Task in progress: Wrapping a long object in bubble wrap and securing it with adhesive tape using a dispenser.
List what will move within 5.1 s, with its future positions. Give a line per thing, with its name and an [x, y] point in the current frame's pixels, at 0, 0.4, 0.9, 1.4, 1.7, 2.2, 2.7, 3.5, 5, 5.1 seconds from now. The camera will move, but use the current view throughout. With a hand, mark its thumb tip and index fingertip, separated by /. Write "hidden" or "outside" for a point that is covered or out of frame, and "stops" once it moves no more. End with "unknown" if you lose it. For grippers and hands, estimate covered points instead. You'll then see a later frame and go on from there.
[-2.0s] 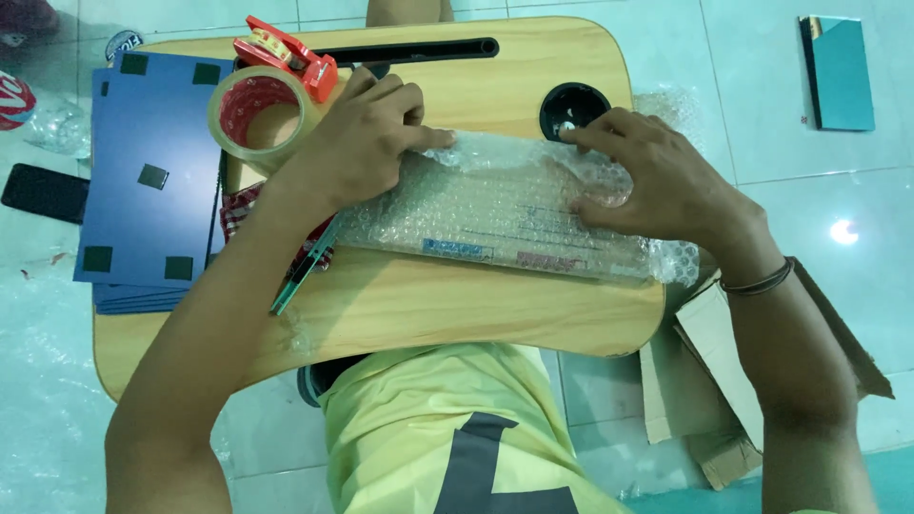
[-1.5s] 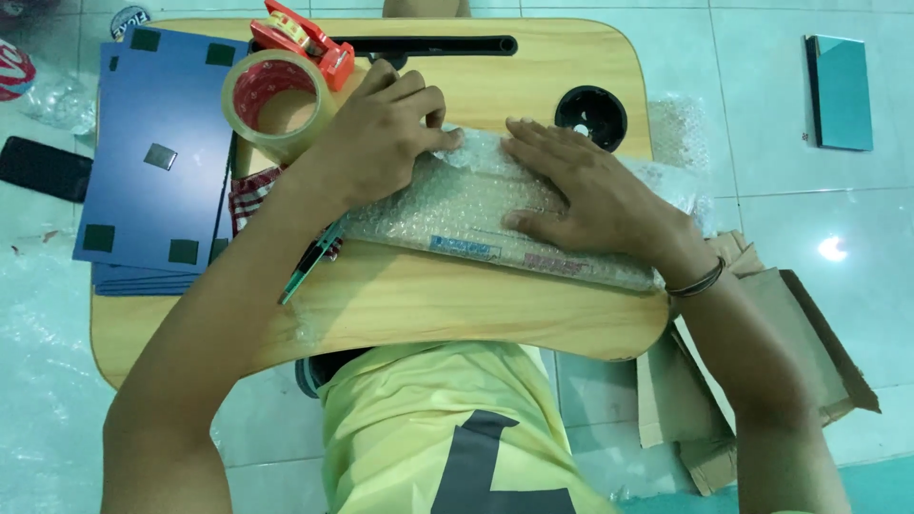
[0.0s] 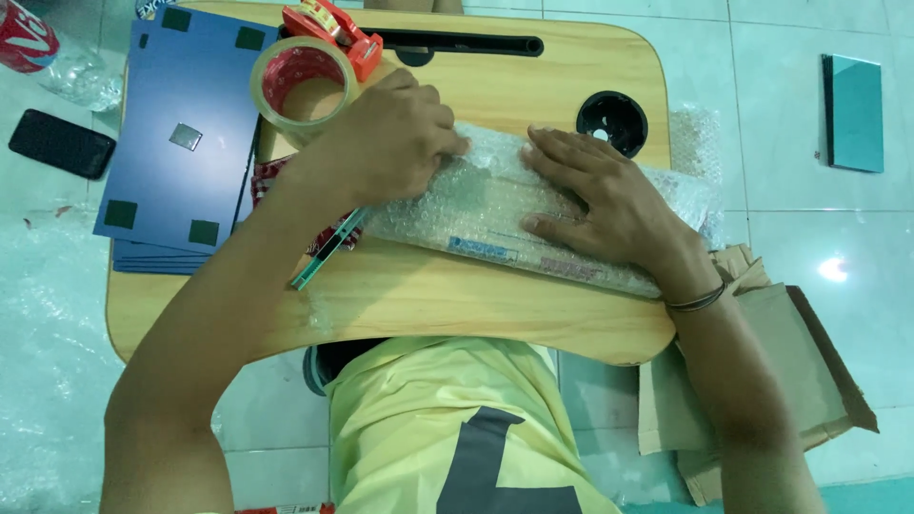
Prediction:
red tape dispenser: [334, 36] [334, 36] [334, 36] [334, 36] [334, 36] [343, 24] [484, 123] [459, 190] stops
left hand: [440, 152]/[459, 147] [462, 228]/[458, 152] [457, 228]/[449, 165] [445, 236]/[444, 184] [446, 233]/[464, 168] [371, 51]/[386, 18] [442, 168]/[458, 85] [423, 212]/[451, 165] stops
right hand: [523, 227]/[524, 151] [525, 235]/[525, 159] [488, 238]/[481, 157] [490, 233]/[493, 160] [457, 227]/[450, 149] [455, 224]/[453, 153] [464, 225]/[444, 148] [487, 202]/[491, 189] [512, 183]/[529, 203] [516, 183]/[533, 201]

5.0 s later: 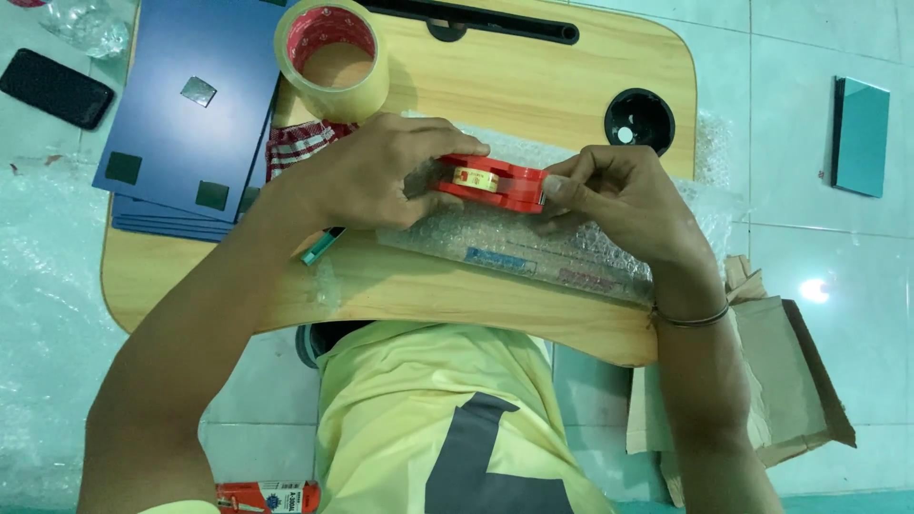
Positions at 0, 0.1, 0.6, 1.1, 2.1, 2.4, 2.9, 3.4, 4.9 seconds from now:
long cardboard package in bubble wrap: [550, 214] [550, 214] [550, 214] [550, 214] [552, 215] [550, 216] [556, 223] [557, 228] [565, 228]
red tape dispenser: [493, 183] [493, 184] [494, 178] [495, 178] [485, 36] [484, 29] [492, 56] stops
left hand: [451, 200]/[482, 154] [452, 202]/[483, 154] [455, 195]/[481, 149] [458, 194]/[481, 147] [445, 68]/outside [449, 37]/outside [513, 147]/[543, 169] [508, 150]/[520, 145] [436, 205]/[449, 200]
right hand: [546, 184]/[559, 206] [549, 184]/[562, 204] [549, 179]/[562, 199] [543, 177]/[552, 188] [585, 136]/[561, 174] [619, 114]/[561, 183] [619, 109]/[551, 187] [614, 126]/[536, 146] [536, 194]/[533, 162]

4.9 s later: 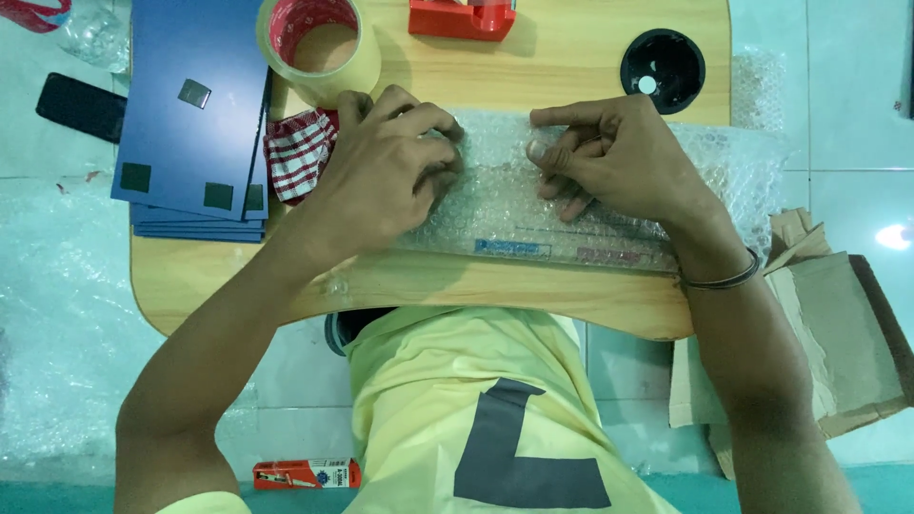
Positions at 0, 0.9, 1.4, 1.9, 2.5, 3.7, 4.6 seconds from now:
red tape dispenser: [461, 16] [461, 16] [461, 16] [476, 12] [475, 26] outside outside
left hand: [436, 181]/[450, 174] [403, 196]/[445, 175] [452, 73]/outside [444, 36]/outside [442, 14]/outside outside [446, 18]/outside
right hand: [537, 160]/[535, 126] [543, 154]/[536, 124] [678, 136]/[620, 72] outside [515, 35]/[518, 51] [558, 24]/[558, 38] [555, 37]/[562, 45]

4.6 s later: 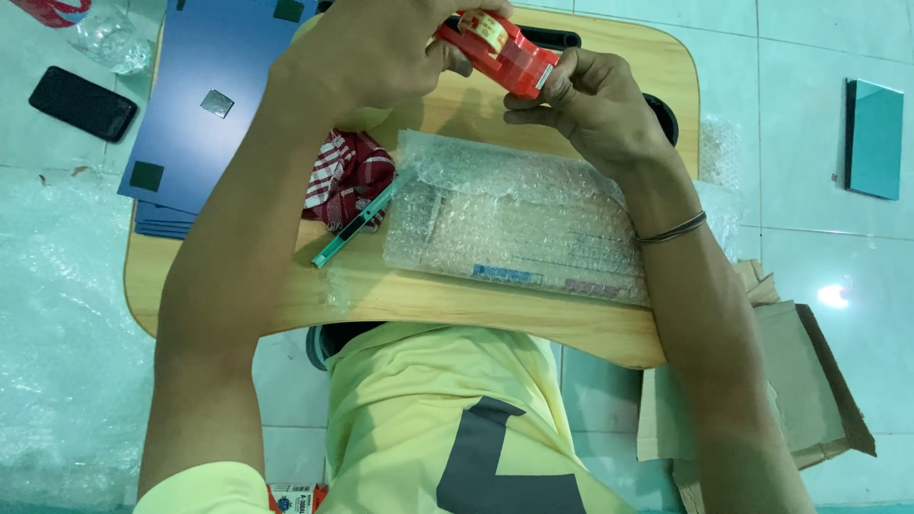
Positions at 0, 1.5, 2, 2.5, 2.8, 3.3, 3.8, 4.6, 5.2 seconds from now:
red tape dispenser: [500, 51] [492, 56] [500, 46] [469, 71] [460, 80] stops
left hand: [455, 64]/[492, 8] [429, 54]/[494, 15] [432, 40]/[435, 22] [426, 91]/[462, 31] [427, 91]/[455, 39] [542, 199]/[593, 182] [553, 244]/[577, 255] [561, 172]/[563, 159] [547, 203]/[550, 210]
right hand: [549, 87]/[554, 94] [554, 93]/[555, 103] [558, 74]/[565, 86] [564, 74]/[560, 56] [564, 137]/[548, 119] [600, 233]/[574, 214] [602, 258]/[578, 249] [567, 229]/[580, 199] [564, 222]/[577, 194]

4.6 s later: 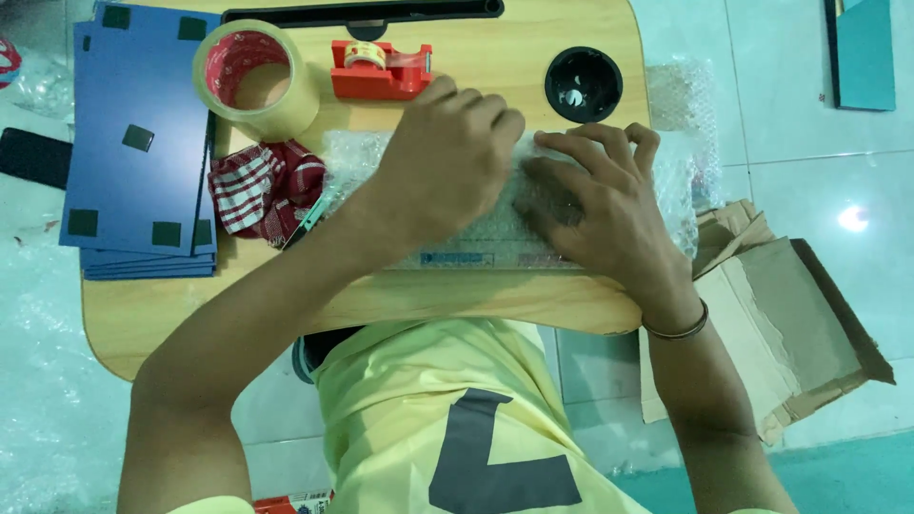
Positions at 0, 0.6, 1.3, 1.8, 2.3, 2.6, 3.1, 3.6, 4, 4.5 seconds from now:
red tape dispenser: [381, 71] [381, 71] [381, 71] [381, 71] [381, 71] [381, 71] [412, 34] [390, 36] [397, 45] [386, 31]
left hand: [501, 147]/[501, 133] [498, 180]/[501, 187] [469, 278]/[518, 259] [484, 233]/[498, 212] [454, 199]/[516, 172] [398, 67]/[366, 18] [388, 50]/outside [343, 23]/outside [354, 28]/outside [337, 17]/outside
right hand: [521, 205]/[531, 172] [516, 198]/[526, 167] [514, 212]/[521, 174] [525, 214]/[525, 173] [528, 215]/[529, 173] [571, 183]/[574, 148] [451, 59]/outside [391, 73]/[412, 7] [406, 92]/[424, 46] [449, 42]/[460, 69]

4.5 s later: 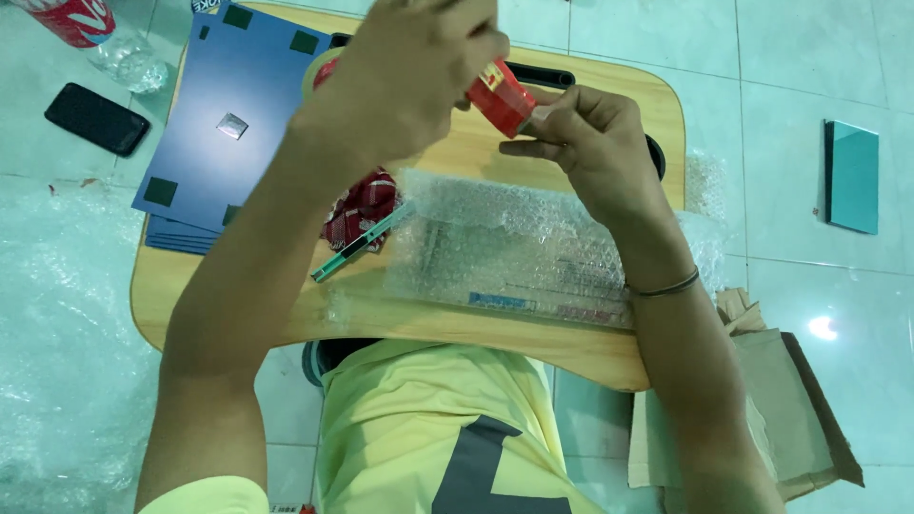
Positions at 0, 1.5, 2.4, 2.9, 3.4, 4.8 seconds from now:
long cardboard package in bubble wrap: [548, 253] [548, 253] [548, 253] [548, 253] [544, 259] [529, 251]
red tape dispenser: [497, 94] [497, 72] [471, 111] stops
left hand: [450, 73]/[487, 54] [460, 84]/[490, 21] [441, 126]/[463, 80] [500, 137]/[525, 58] [598, 266]/[635, 211] [608, 278]/[637, 221]
right hand: [541, 112]/[547, 136] [546, 104]/[548, 120] [553, 110]/[545, 86] [630, 161]/[681, 62] [692, 254]/[722, 211] [664, 270]/[694, 231]

